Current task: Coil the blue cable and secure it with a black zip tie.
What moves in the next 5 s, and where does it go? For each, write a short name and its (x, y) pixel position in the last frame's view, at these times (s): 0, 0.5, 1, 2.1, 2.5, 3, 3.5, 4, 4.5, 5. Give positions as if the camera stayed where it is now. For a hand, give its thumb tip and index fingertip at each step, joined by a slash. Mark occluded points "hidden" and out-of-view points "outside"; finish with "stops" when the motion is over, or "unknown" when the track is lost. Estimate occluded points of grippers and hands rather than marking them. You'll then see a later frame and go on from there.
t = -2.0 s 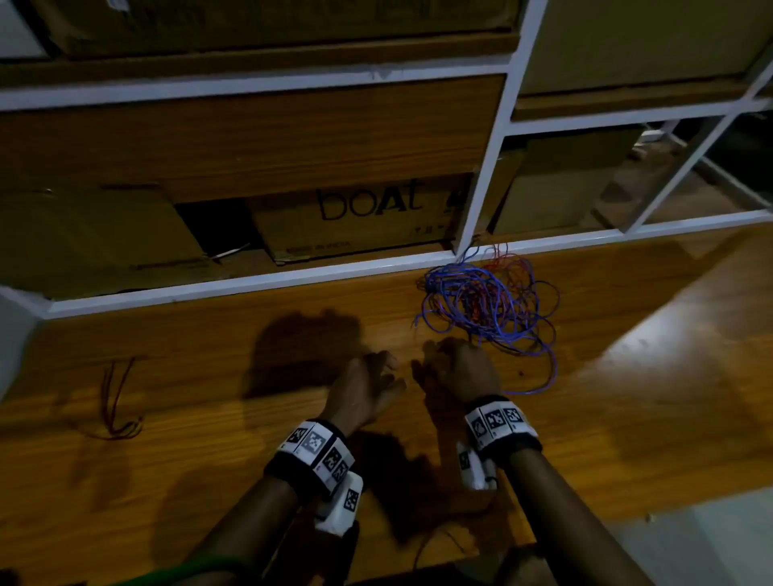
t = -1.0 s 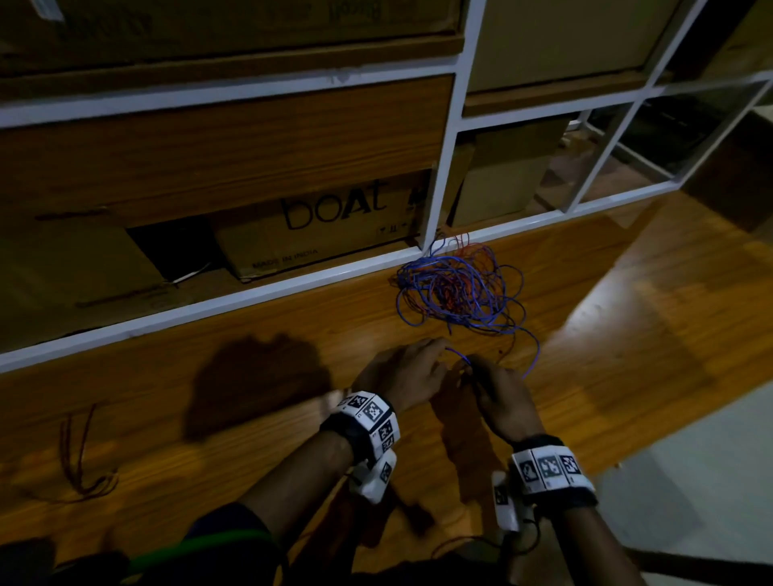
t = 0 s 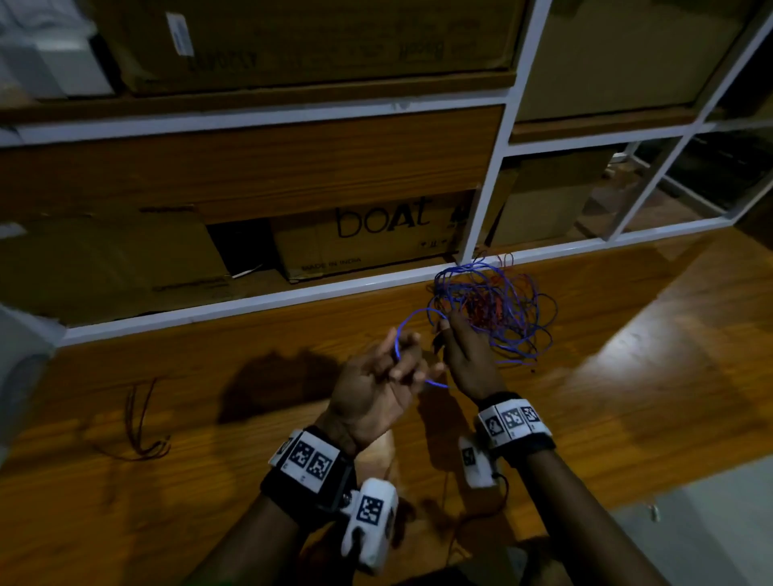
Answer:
blue cable: (408, 321) (371, 322) (371, 378) (389, 375) (395, 375) (400, 343) (398, 341) (368, 335) (345, 356) (351, 348)
left hand: (399, 332)/(426, 342) (360, 310)/(385, 291) (354, 340)/(367, 347) (384, 359)/(355, 392) (401, 361)/(383, 407) (394, 347)/(381, 382) (388, 347)/(375, 377) (310, 294)/(319, 305) (283, 285)/(306, 289) (358, 342)/(350, 377)
right hand: (445, 322)/(437, 333) (404, 349)/(404, 365) (396, 387)/(396, 387) (423, 373)/(423, 374) (417, 368)/(418, 366) (405, 340)/(409, 351) (413, 337)/(419, 340) (394, 354)/(407, 384) (400, 400)/(388, 400) (400, 348)/(386, 345)

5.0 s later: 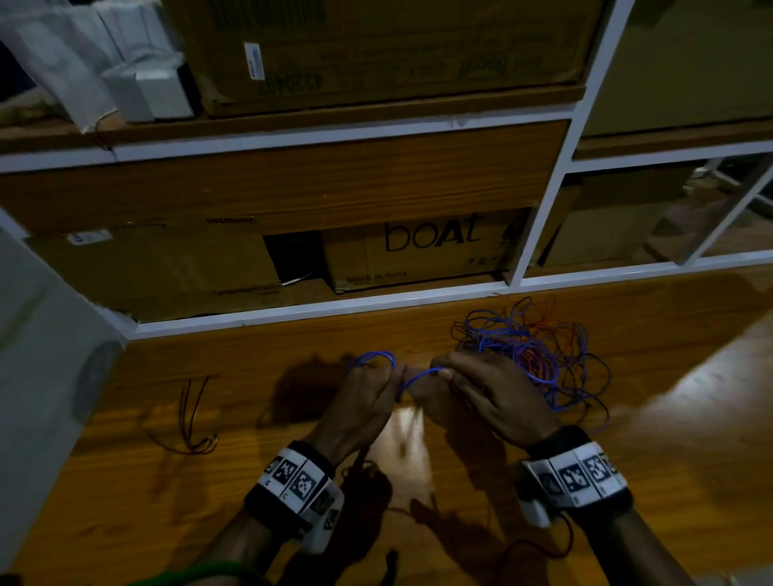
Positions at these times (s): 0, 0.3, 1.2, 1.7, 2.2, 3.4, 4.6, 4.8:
blue cable: (394, 366) (410, 372) (396, 342) (391, 382) (410, 387) (421, 365) (375, 357) (384, 369)
left hand: (402, 362)/(391, 397) (415, 376)/(402, 419) (379, 303)/(394, 318) (380, 331)/(396, 335) (412, 361)/(412, 392) (392, 327)/(401, 345) (384, 375)/(384, 372) (427, 415)/(397, 394)
right hand: (446, 373)/(431, 367) (441, 350)/(432, 348) (421, 386)/(404, 380) (431, 422)/(408, 401) (434, 410)/(428, 409) (424, 372)/(414, 395) (451, 427)/(435, 412) (451, 412)/(447, 407)

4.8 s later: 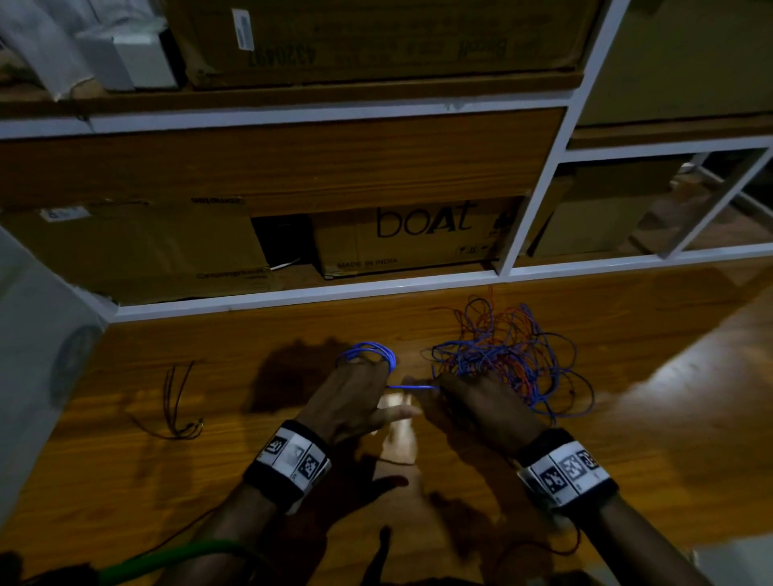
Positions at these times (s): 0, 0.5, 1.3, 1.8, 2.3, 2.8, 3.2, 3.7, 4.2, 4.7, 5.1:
blue cable: (374, 355) (368, 389) (296, 354) (328, 362) (357, 370) (366, 381) (319, 361) (324, 378) (374, 392) (364, 382) (341, 370)
tangle of blue and red wires: (510, 358) (511, 351) (510, 340) (551, 338) (543, 365) stops
left hand: (416, 401)/(387, 381) (399, 394)/(353, 419) (307, 346)/(295, 377) (337, 355)/(306, 395) (341, 349)/(326, 382) (349, 351)/(350, 390) (295, 328)/(311, 344) (314, 346)/(340, 356) (370, 361)/(392, 417) (351, 352)/(360, 390) (325, 332)/(338, 355)
right hand: (440, 399)/(436, 393) (472, 381)/(474, 359) (534, 311)/(544, 321) (521, 300)/(531, 298) (447, 346)/(452, 288) (385, 347)/(390, 350) (380, 403)/(385, 407) (387, 420)/(386, 417) (411, 371)/(391, 358) (402, 346)/(395, 349) (397, 379)/(390, 398)

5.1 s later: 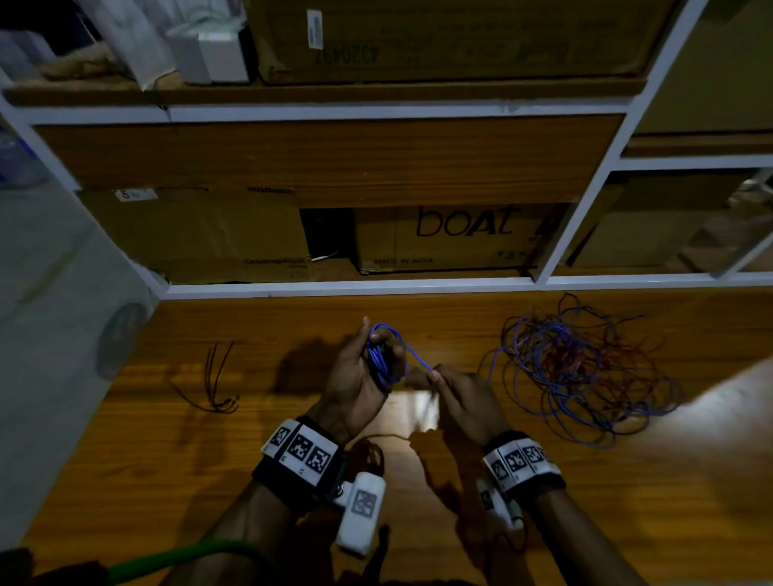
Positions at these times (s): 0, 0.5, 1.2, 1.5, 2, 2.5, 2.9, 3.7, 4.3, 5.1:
blue cable: (379, 359) (358, 337) (396, 365) (414, 368) (423, 373) (411, 338) (394, 317) (435, 368) (379, 324) (311, 316)
tangle of blue and red wires: (580, 367) (580, 367) (580, 367) (580, 367) (580, 367) (580, 367) (580, 367) (580, 367) (551, 393) (652, 357)
left hand: (366, 320)/(379, 343) (344, 303)/(359, 312) (419, 366)/(419, 402) (426, 368)/(421, 411) (415, 348)/(414, 386) (425, 315)/(448, 310) (419, 305)/(402, 289) (431, 346)/(430, 402) (372, 298)/(362, 329) (287, 279)/(284, 315)
right hand: (431, 374)/(424, 391) (432, 423)/(423, 418) (445, 381)/(425, 370) (438, 349)/(433, 345) (434, 343)/(425, 340) (432, 356)/(425, 353) (423, 390)/(417, 397) (432, 373)/(430, 373) (445, 400)/(454, 431) (548, 367)/(556, 364)

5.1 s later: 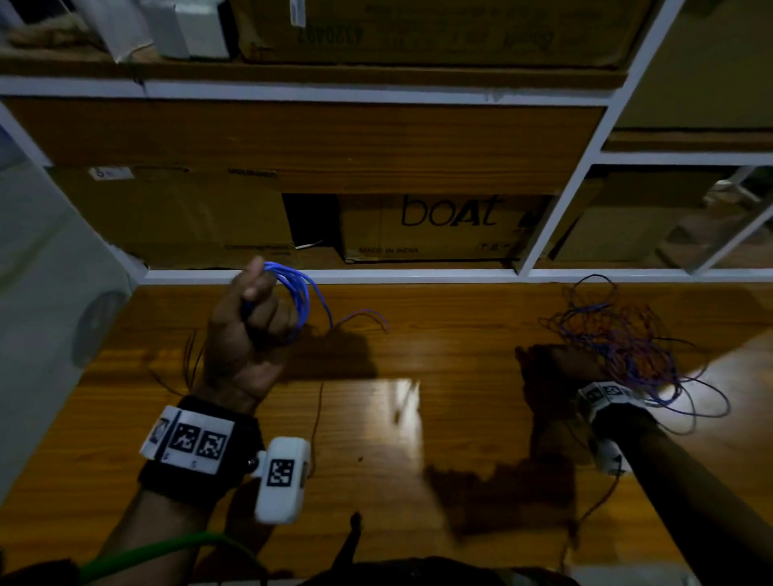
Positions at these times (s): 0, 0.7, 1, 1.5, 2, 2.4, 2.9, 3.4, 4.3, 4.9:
blue cable: (286, 296) (385, 341) (385, 361) (372, 322) (363, 340) (401, 372) (404, 367) (375, 335) (379, 362) (401, 382)
left hand: (263, 258)/(259, 294) (366, 312)/(360, 339) (376, 325)/(377, 361) (353, 291)/(372, 320) (376, 316)/(395, 348) (409, 344)/(410, 391) (406, 332)/(406, 380) (348, 299)/(363, 331) (379, 328)/(391, 355) (403, 366)/(406, 399)
right hand: (527, 357)/(535, 354) (405, 358)/(396, 371) (423, 341)/(421, 357) (412, 358)/(414, 374) (420, 412)/(412, 402) (425, 353)/(422, 350) (428, 325)/(421, 327) (398, 377)/(384, 358) (405, 388)/(392, 397) (412, 350)/(410, 354)

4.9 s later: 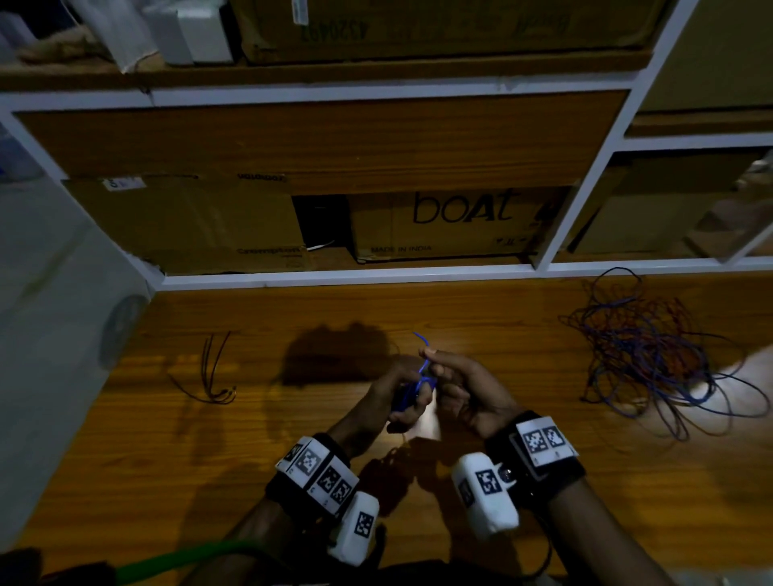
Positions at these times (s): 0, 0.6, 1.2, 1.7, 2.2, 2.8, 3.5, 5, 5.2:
blue cable: (417, 387) (409, 395) (404, 379) (418, 371) (430, 362) (399, 373) (356, 389) (167, 466) (169, 465)
bunch of black zip ties: (208, 377) (208, 377) (208, 377) (208, 377) (208, 377) (208, 377) (208, 377) (185, 389) (183, 391)
left hand: (419, 371)/(423, 404) (411, 360)/(407, 394) (407, 342)/(401, 380) (419, 336)/(424, 368) (427, 350)/(426, 335) (391, 353)/(403, 362) (344, 360)/(360, 369) (126, 461)/(161, 475) (126, 459)/(163, 473)
right hand: (427, 353)/(425, 358) (425, 364)/(414, 351) (422, 358)/(407, 366) (428, 349)/(419, 361) (444, 342)/(447, 355) (424, 352)/(405, 341) (365, 364)/(351, 354) (188, 401)/(194, 390) (183, 417)/(195, 396)

